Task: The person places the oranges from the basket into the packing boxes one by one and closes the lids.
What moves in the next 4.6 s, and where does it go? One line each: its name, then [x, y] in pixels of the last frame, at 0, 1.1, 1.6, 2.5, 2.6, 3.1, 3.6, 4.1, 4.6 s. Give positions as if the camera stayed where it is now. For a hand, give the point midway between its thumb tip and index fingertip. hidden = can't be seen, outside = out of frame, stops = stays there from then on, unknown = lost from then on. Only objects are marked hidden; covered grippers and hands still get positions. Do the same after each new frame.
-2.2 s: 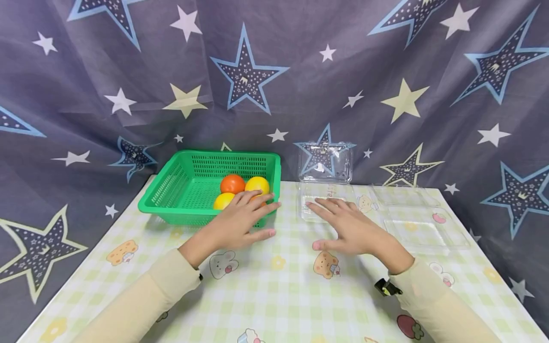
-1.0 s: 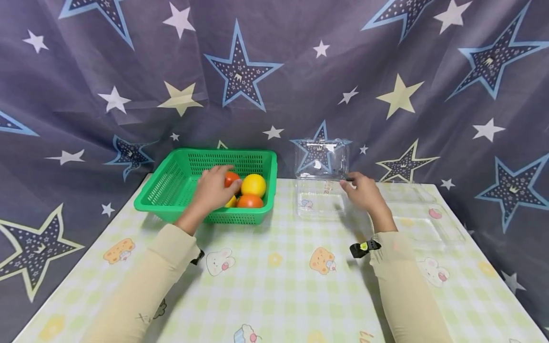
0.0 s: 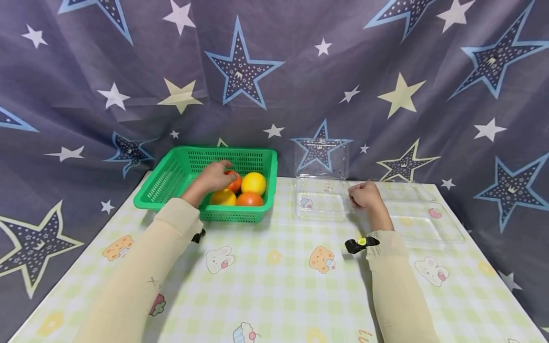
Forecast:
red-orange tangerine: [232, 181] [234, 181] [231, 173] [239, 169] [243, 169] [264, 161] [287, 163] [306, 177] [314, 189]
left hand: [229, 168] [233, 181] [233, 173] [242, 170] [247, 170] [269, 163] [291, 168] [307, 182] [315, 190]

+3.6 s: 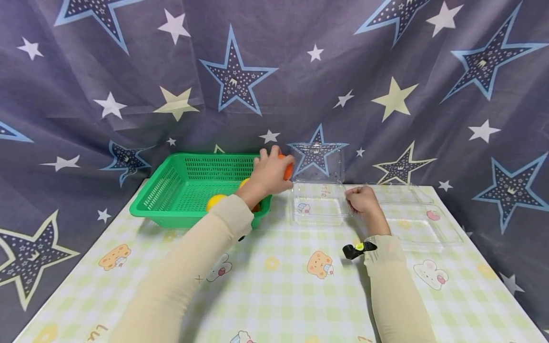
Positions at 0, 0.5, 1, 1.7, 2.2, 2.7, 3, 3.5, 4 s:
red-orange tangerine: [283, 168] [302, 181] [311, 193] [309, 198] stops
left hand: [287, 173] [304, 186] [312, 194] [311, 198] [313, 196] [302, 184] [284, 173] [260, 164] [253, 177]

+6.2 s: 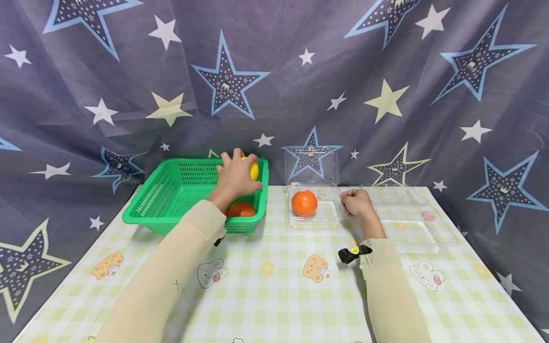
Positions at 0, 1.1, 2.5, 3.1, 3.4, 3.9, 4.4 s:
yellow orange: [248, 170] [297, 169] [331, 194] [331, 197] [331, 199] [330, 202] [330, 204]
left hand: [254, 171] [300, 173] [333, 197] [332, 198] [332, 197] [332, 202] [326, 196]

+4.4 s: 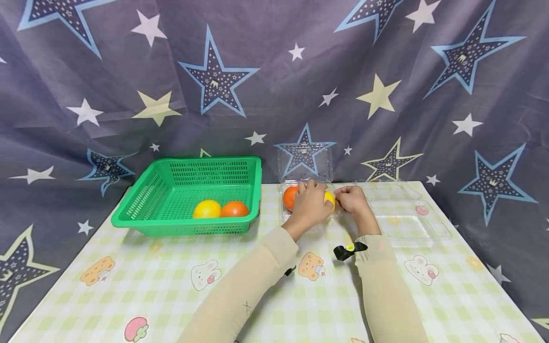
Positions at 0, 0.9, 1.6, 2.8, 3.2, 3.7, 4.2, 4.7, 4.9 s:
left hand: [320, 194] [293, 171] [277, 171] [276, 158] [277, 156] [280, 161] [282, 173] [282, 187] [281, 190]
right hand: [328, 194] [328, 193] [328, 193] [328, 193] [329, 193] [328, 194] [328, 193] [333, 190] [337, 187]

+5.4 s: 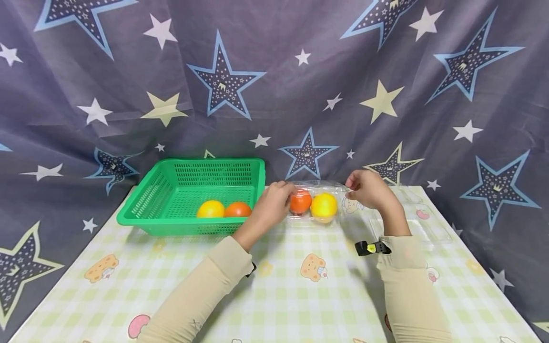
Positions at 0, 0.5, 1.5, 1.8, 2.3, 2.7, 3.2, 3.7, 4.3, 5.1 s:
left hand: [285, 196] [284, 200] [282, 213] [283, 216] [285, 213] stops
right hand: [340, 192] [332, 200] [329, 211] [328, 213] [328, 216] [327, 219] [326, 217] [329, 215] [328, 215] [322, 210]

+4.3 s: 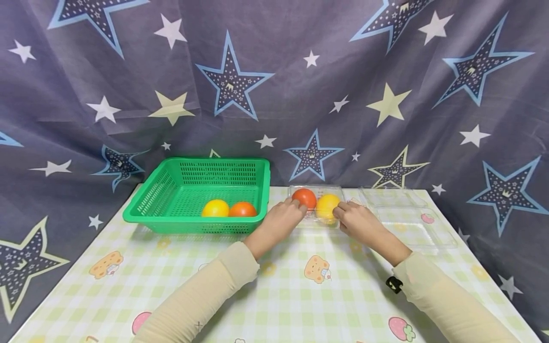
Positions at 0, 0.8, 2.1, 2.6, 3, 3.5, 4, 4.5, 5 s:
red-orange tangerine: [304, 201] [304, 201] [300, 190] stops
yellow orange: [328, 208] [327, 208] [323, 197] stops
clear plastic clamshell box: [316, 206] [316, 206] [312, 195] stops
left hand: [291, 213] [290, 211] [292, 200] stops
right hand: [334, 217] [328, 212] [322, 200] [323, 199] [332, 199] [354, 197] [377, 194] [397, 192] [416, 192]

